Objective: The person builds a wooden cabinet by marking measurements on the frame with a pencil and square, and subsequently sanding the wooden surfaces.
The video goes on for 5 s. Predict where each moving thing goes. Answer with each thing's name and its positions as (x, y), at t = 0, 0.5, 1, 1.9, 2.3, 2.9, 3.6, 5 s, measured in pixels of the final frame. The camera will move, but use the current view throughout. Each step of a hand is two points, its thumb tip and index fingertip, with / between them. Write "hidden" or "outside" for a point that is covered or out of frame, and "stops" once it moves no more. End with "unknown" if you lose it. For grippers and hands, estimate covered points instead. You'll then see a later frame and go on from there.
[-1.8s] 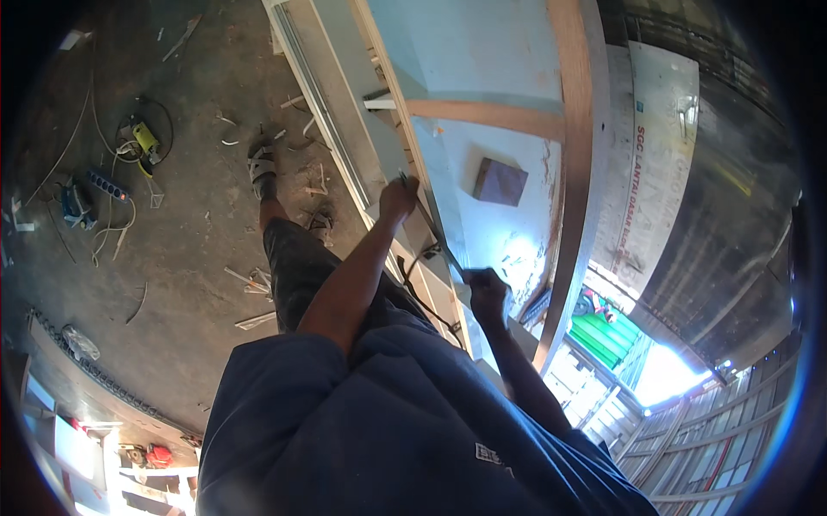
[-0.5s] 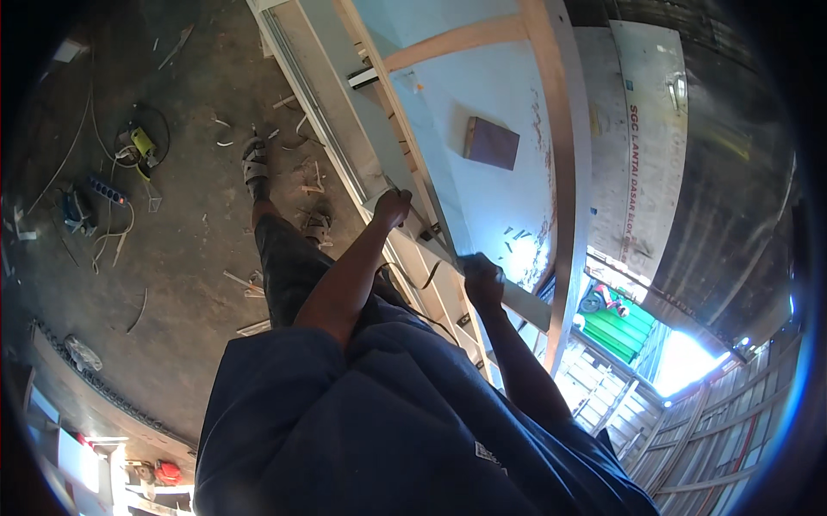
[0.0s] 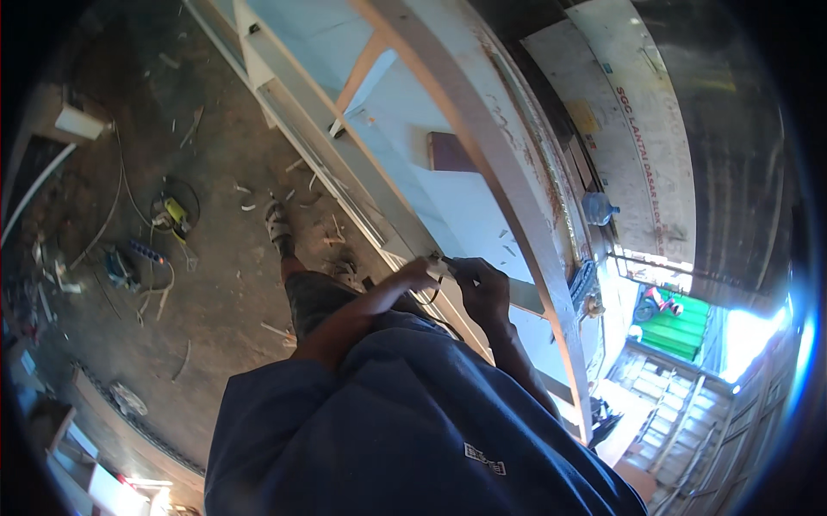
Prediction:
steel try square with red handle: (437, 262) (398, 276) (402, 244) (346, 394) (357, 322) (430, 271) (448, 277) (460, 279)
left hand: (434, 281)/(434, 267) (430, 306)/(432, 299) (404, 338)/(409, 333) (362, 413)/(340, 400) (403, 348)/(410, 317) (497, 196)/(521, 186) (504, 190)/(519, 176) (507, 190)/(522, 174)
right hand: (458, 268)/(455, 263) (438, 310)/(437, 299) (393, 323)/(405, 315) (242, 374)/(272, 384) (288, 265)/(306, 304) (428, 256)/(422, 269) (452, 254)/(444, 266) (469, 256)/(459, 271)

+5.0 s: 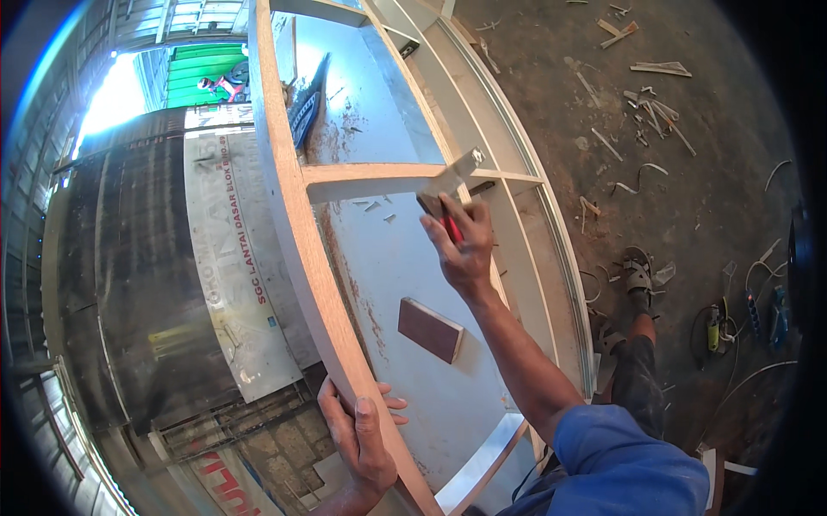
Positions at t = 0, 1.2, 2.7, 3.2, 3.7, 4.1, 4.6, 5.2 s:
steel try square with red handle: (445, 183) (399, 187) (361, 181) (347, 178) (526, 86) (675, 206) (703, 247) (632, 337)
right hand: (426, 219)/(444, 194) (382, 233)/(402, 201) (344, 227)/(365, 190) (336, 224)/(357, 189) (523, 99)/(533, 83) (675, 210)/(684, 206) (680, 247)/(693, 237) (634, 351)/(639, 321)

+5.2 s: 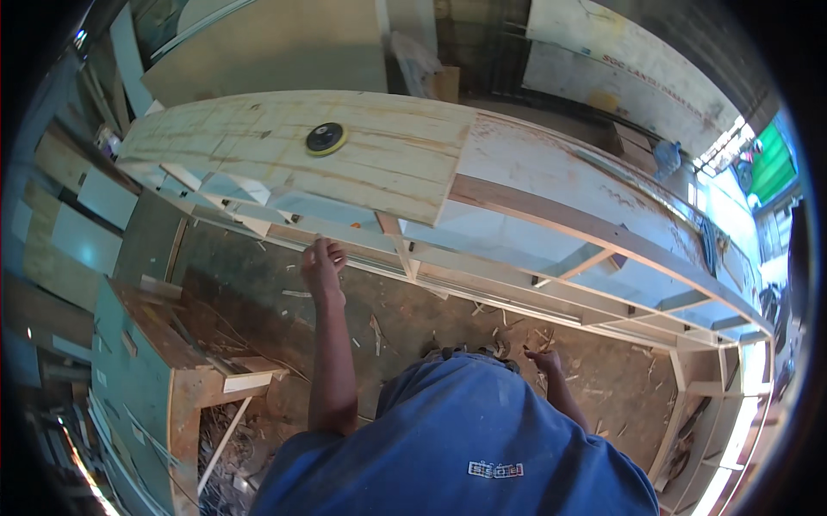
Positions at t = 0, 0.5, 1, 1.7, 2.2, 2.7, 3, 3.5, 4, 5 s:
steel try square with red handle: (532, 353) (471, 327) (354, 211) (210, 204) (195, 240) (208, 267) (214, 300) (225, 315) (213, 257) (243, 214)
long pale plywood board: (278, 139) (278, 139) (278, 139) (278, 139) (267, 132) (290, 108) (271, 130) (278, 141) (267, 127) (267, 127)
left hand: (314, 238)/(324, 242) (320, 259)/(335, 263) (239, 269)/(292, 210) (152, 231)/(173, 225) (158, 261)/(177, 251) (173, 295)/(190, 281) (178, 331)/(194, 316) (186, 350)/(202, 333) (168, 266)/(190, 266) (173, 177)/(195, 176)
right hand: (526, 353)/(536, 361) (499, 338)/(494, 324) (446, 183)/(426, 193) (478, 144)/(496, 133) (490, 121)/(488, 126) (493, 93)/(499, 98) (474, 134)/(479, 140) (471, 153)/(477, 157) (365, 111)/(363, 107) (296, 234)/(299, 227)

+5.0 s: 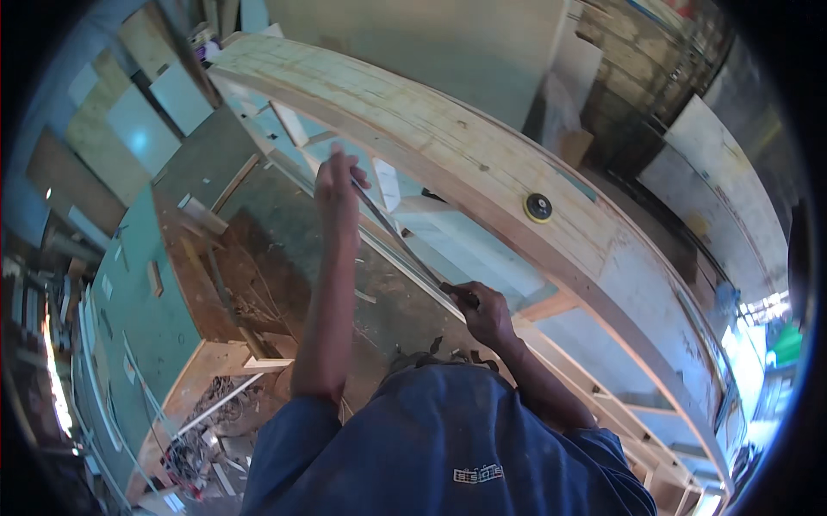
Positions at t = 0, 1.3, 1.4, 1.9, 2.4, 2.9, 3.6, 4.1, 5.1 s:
steel try square with red handle: (407, 252) (384, 169) (384, 169) (370, 160) (369, 163) (365, 168) (381, 193) (375, 190) (368, 251)
left hand: (323, 155)/(351, 163) (342, 84)/(342, 100) (343, 84)/(342, 100) (331, 82)/(331, 97) (331, 87)/(330, 100) (326, 97)/(324, 108) (326, 139)/(324, 151) (333, 145)/(360, 159) (345, 199)/(350, 204)
right hand: (454, 296)/(459, 288) (419, 211)/(417, 203) (418, 209)/(415, 200) (409, 202)/(408, 194) (403, 204)/(404, 197) (400, 209)/(399, 202) (411, 225)/(410, 216) (405, 225)/(403, 215) (407, 277)/(403, 244)

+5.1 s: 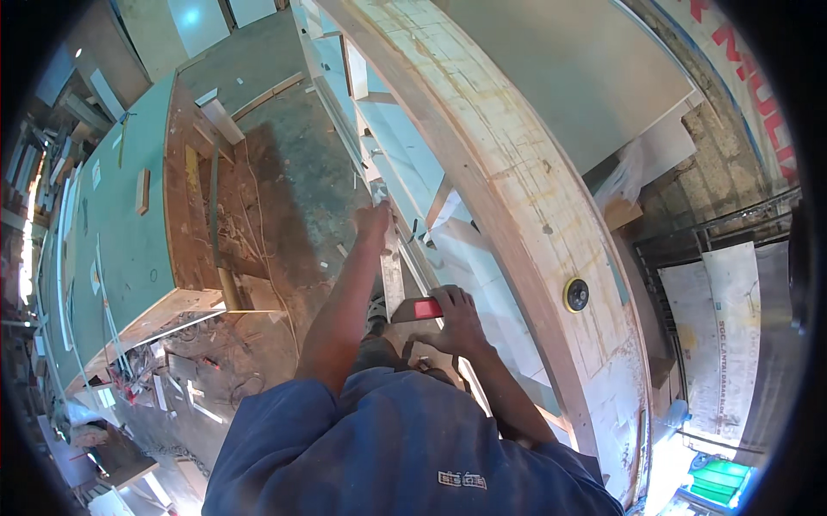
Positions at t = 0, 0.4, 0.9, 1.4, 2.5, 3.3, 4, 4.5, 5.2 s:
steel try square with red handle: (392, 273) (433, 266) (443, 334) (406, 268) (429, 233) (433, 234) (437, 235) (436, 242) (448, 262)
left hand: (388, 196)/(391, 204) (409, 193)/(385, 181) (453, 210)/(446, 194) (398, 219)/(405, 243) (371, 249)/(369, 258) (410, 195)/(419, 209) (414, 201)/(420, 213) (415, 206)/(419, 220) (426, 223)/(432, 235)
right hand: (423, 324)/(434, 289) (442, 290)/(448, 281) (440, 350)/(449, 341) (426, 304)/(423, 290) (448, 258)/(455, 257) (445, 243)/(449, 237) (453, 250)/(455, 244) (453, 253)/(453, 248) (462, 275)/(461, 269)

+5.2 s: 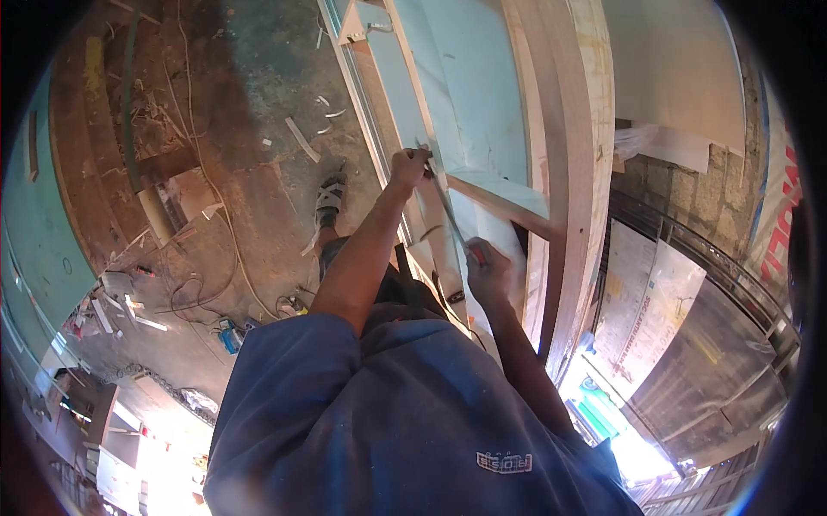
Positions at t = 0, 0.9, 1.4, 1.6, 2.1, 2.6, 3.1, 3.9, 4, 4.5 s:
steel try square with red handle: (450, 217) (451, 249) (459, 276) (457, 276) (457, 288) (461, 298) (464, 301) (453, 319) (453, 324) (455, 310)
left hand: (426, 147)/(428, 161) (433, 190)/(436, 206) (442, 216)/(443, 229) (442, 224)/(442, 237) (445, 237)/(444, 251) (446, 244)/(445, 258) (450, 245)/(448, 257) (465, 335)/(456, 331) (438, 333)/(436, 326) (408, 314)/(413, 303)
right hand: (470, 254)/(471, 244) (473, 289)/(471, 280) (477, 314)/(477, 305) (475, 315)/(476, 306) (476, 328)/(477, 320) (482, 338)/(485, 334) (481, 339)/(482, 337) (487, 372)/(487, 363) (483, 379)/(483, 370) (466, 354)/(466, 343)

